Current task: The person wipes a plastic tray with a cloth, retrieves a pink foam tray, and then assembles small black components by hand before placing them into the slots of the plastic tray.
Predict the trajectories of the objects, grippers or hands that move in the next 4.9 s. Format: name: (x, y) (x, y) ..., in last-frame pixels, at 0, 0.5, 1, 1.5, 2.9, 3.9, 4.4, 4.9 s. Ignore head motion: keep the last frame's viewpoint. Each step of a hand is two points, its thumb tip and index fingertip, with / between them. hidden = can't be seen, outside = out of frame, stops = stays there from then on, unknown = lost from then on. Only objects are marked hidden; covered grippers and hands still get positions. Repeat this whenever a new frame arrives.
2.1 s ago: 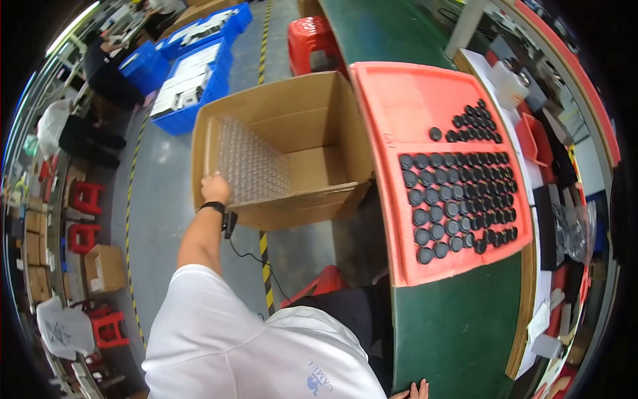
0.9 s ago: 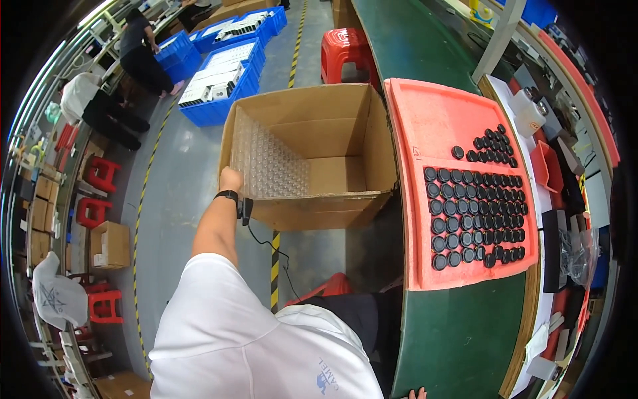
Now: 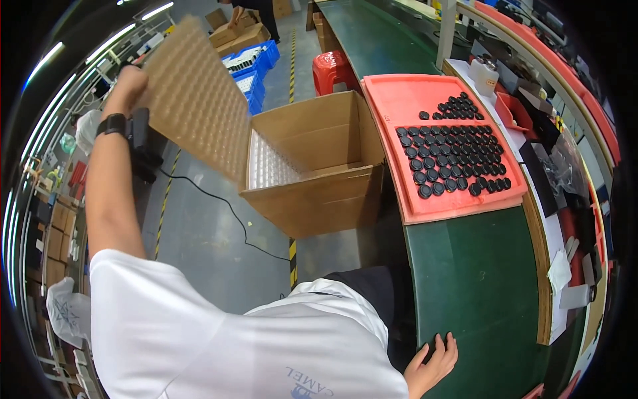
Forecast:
clear plastic tray with cardboard backing: (197, 100) outside (490, 128) (471, 341) (479, 328) (452, 314) (454, 323) (458, 324)
white cloth with small brush: (559, 269) (559, 269) (559, 269) (559, 269) (559, 269) (554, 243) (526, 270) (538, 376)
left hand: (140, 81)/(142, 81) (147, 13)/(149, 3) (241, 59)/(254, 39) (404, 237)/(419, 224) (416, 255)/(430, 243) (388, 260)/(402, 250) (395, 260)/(405, 248) unknown
right hand: (432, 347)/(442, 338) (453, 348)/(468, 338) (458, 338)/(495, 323) outside outside (544, 253)/(548, 255) (520, 282)/(520, 291) (547, 373)/(543, 377)

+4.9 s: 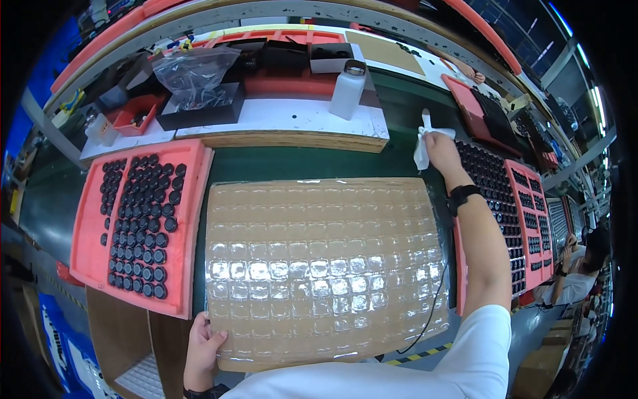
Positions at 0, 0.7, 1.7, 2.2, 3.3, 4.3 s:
clear plastic tray with cardboard backing: (320, 265) (324, 260) (336, 236) (326, 244) (325, 237) (330, 232)
white cloth with small brush: (427, 145) (286, 97) stops
right hand: (428, 134)/(431, 138) (339, 132)/(338, 105) (424, 298)/(428, 279) (432, 298)/(432, 281) (437, 295)/(435, 285) (434, 302)/(435, 291)

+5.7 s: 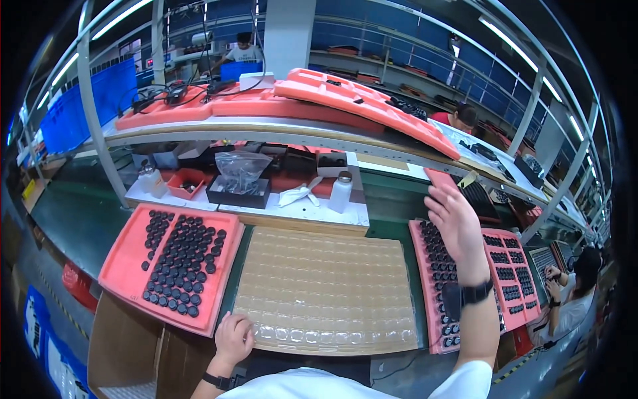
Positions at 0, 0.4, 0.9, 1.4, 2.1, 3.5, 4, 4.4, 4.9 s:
pink foam tray with ten compartments: (374, 105) (366, 102) (367, 102) (368, 103) (376, 105) (326, 120) (324, 145) (368, 144) (401, 188)
small black oval component: hidden (365, 99) (365, 99) (368, 102) (363, 101) (372, 160) (351, 202) (343, 163) (427, 232)
left hand: (250, 331)/(249, 324) (252, 333)/(249, 323) (251, 335)/(250, 325) (252, 335)/(251, 327) (250, 335)/(249, 324) (253, 335)/(249, 319) (236, 315)/(222, 289) (225, 306)/(214, 282) (233, 305)/(227, 281)
right hand: (453, 199)/(443, 187) (444, 137)/(431, 143) (444, 133)/(433, 134) (438, 127)/(428, 125) (433, 125)/(417, 124) (457, 176)/(453, 156) (446, 203)/(444, 178) (475, 197)/(469, 171) (516, 262)/(515, 235)

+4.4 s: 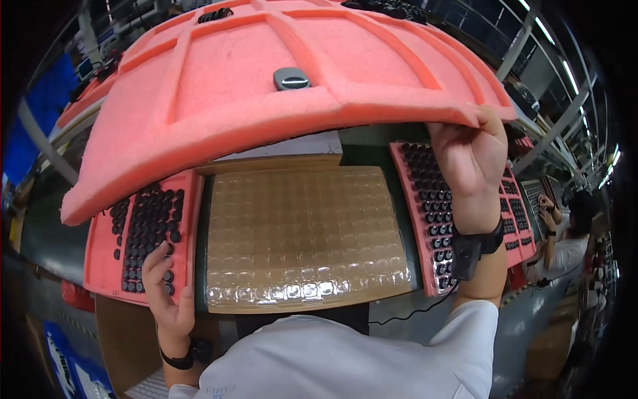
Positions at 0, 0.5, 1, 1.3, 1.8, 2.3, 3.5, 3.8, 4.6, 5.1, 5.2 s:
pink foam tray with ten compartments: (319, 45) (384, 87) (402, 207) (396, 236) (394, 242) (379, 252) (398, 263) (381, 246) (449, 182) (450, 186) (450, 190)
small black oval component: (291, 79) (421, 155) (388, 341) (364, 339) (352, 340) (367, 357) (342, 363) (247, 360) (277, 286) (272, 282) (269, 282)
left hand: (188, 285)/(169, 260) (197, 281)/(184, 255) (189, 280)/(228, 237) (268, 278)/(287, 238) (259, 278)/(273, 238) (268, 314)/(267, 268) (345, 367)/(355, 357) (277, 358)/(268, 346) (281, 295)/(280, 285) (275, 287)/(275, 278) (274, 288)/(274, 278)
right hand: (477, 113)/(466, 80) (528, 199)/(525, 166) (480, 333)/(492, 293) (455, 352)/(472, 319) (491, 340)/(495, 315) (508, 276)/(489, 262) (492, 292)/(479, 269) (492, 308)/(487, 284) (480, 244)/(485, 230) (463, 238)/(473, 225) (461, 240)/(472, 227)

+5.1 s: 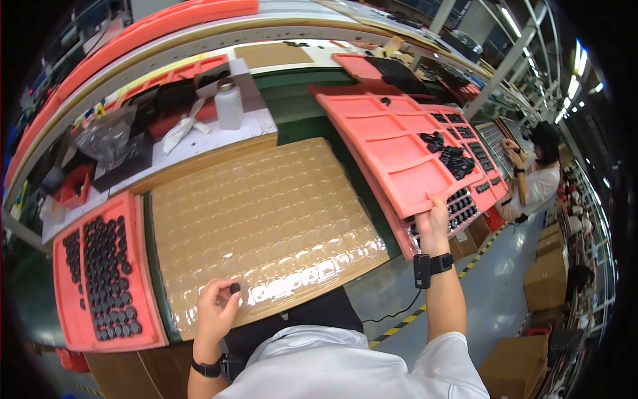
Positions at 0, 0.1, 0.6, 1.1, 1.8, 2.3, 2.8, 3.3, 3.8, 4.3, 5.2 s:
pink foam tray with ten compartments: (401, 142) (401, 146) (397, 147) (389, 149) stops
small black oval component: (234, 288) (233, 289) (231, 288) (233, 291) (260, 276) (307, 258) (294, 268) (251, 282) (240, 287) (239, 281) (261, 271)
round black cap: (136, 328) (136, 328) (136, 328) (136, 328) (136, 328) (133, 325) (139, 326) (214, 282) (230, 287) (229, 286) (228, 281)
left hand: (236, 295)/(233, 285) (235, 296)/(232, 286) (232, 296)/(228, 286) (233, 301)/(231, 288) (257, 283)/(251, 273) (142, 327)/(136, 327) (147, 329)/(137, 324) (222, 293)/(216, 280) (241, 299)/(231, 273) (243, 298)/(233, 269) (245, 296)/(229, 267)
right hand: (427, 193)/(435, 177) (426, 196)/(434, 180) (441, 200)/(435, 190) (420, 233)/(427, 210) (267, 282)/(263, 271) (309, 258)/(304, 249) (297, 268)/(295, 257) (259, 286)/(254, 274) (252, 294)/(246, 279) (246, 292)/(241, 270) (267, 266)/(255, 256)

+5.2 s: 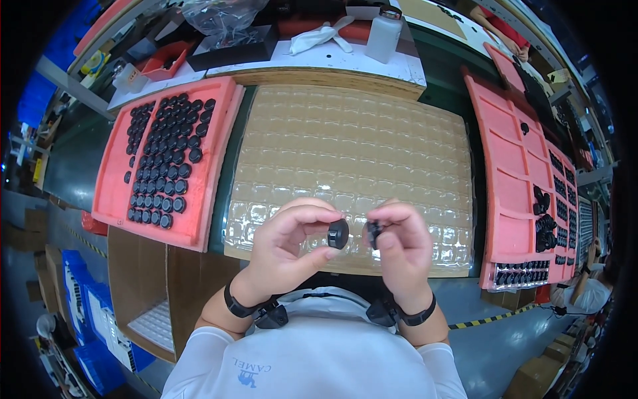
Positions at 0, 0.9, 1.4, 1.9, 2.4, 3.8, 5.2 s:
small black oval component: (373, 234) (370, 240) (369, 238) (354, 237) (332, 213) (266, 96) (266, 96)
round black cap: (338, 234) (351, 243) (348, 241) (343, 237) (325, 214) (266, 96) (266, 96)
left hand: (337, 252)/(336, 211) (343, 257)/(348, 225) (342, 259)/(345, 225) (339, 256)/(341, 219) (319, 231)/(317, 200) (303, 231)/(302, 217) (179, 203)/(175, 197)
right hand: (385, 234)/(371, 212) (369, 235)/(363, 220) (382, 231)/(366, 215) (354, 250)/(358, 219) (342, 225)/(340, 200) (203, 221)/(193, 211) (518, 243)/(517, 234)

